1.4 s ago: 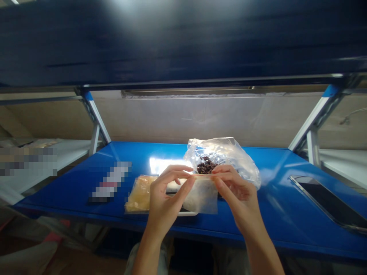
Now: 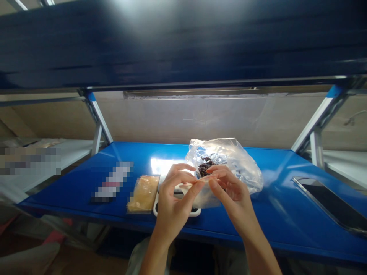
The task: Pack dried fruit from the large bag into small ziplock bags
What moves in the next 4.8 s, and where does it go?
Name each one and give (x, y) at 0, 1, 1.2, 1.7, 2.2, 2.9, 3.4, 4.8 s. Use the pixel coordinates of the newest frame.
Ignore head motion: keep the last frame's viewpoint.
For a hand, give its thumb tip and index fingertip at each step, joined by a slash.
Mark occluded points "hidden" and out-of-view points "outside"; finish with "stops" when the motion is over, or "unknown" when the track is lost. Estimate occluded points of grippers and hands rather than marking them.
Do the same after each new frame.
small clear ziplock bag: (205, 193) (211, 200) (199, 205) (144, 188) (147, 191) stops
left hand: (201, 181)/(200, 187) (207, 188)/(210, 186) (198, 190)/(203, 178) (143, 174)/(140, 170) (143, 179)/(141, 173) (141, 181)/(148, 176) stops
right hand: (209, 180)/(209, 183) (219, 175)/(220, 188) (210, 181)/(208, 187) (234, 173)/(232, 166) (231, 171)/(231, 170) (229, 173)/(230, 168) (225, 175)/(223, 171) (186, 215)/(187, 206)

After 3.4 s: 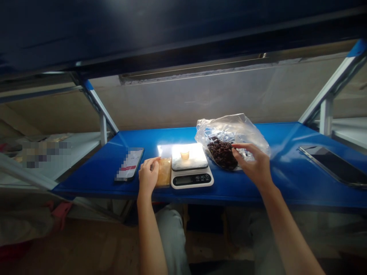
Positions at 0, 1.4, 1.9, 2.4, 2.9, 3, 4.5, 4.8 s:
left hand: (156, 162)/(160, 159) (156, 163)/(161, 159) (156, 161)/(160, 158) (151, 160)/(154, 155) (157, 161)/(160, 158) (157, 161)/(160, 158) unknown
right hand: (233, 150)/(232, 146) (199, 187)/(199, 180) (203, 173)/(204, 174) (228, 153)/(228, 143) (228, 151)/(227, 146) (227, 150)/(227, 144) (209, 134)/(206, 132) (204, 135)/(204, 132)

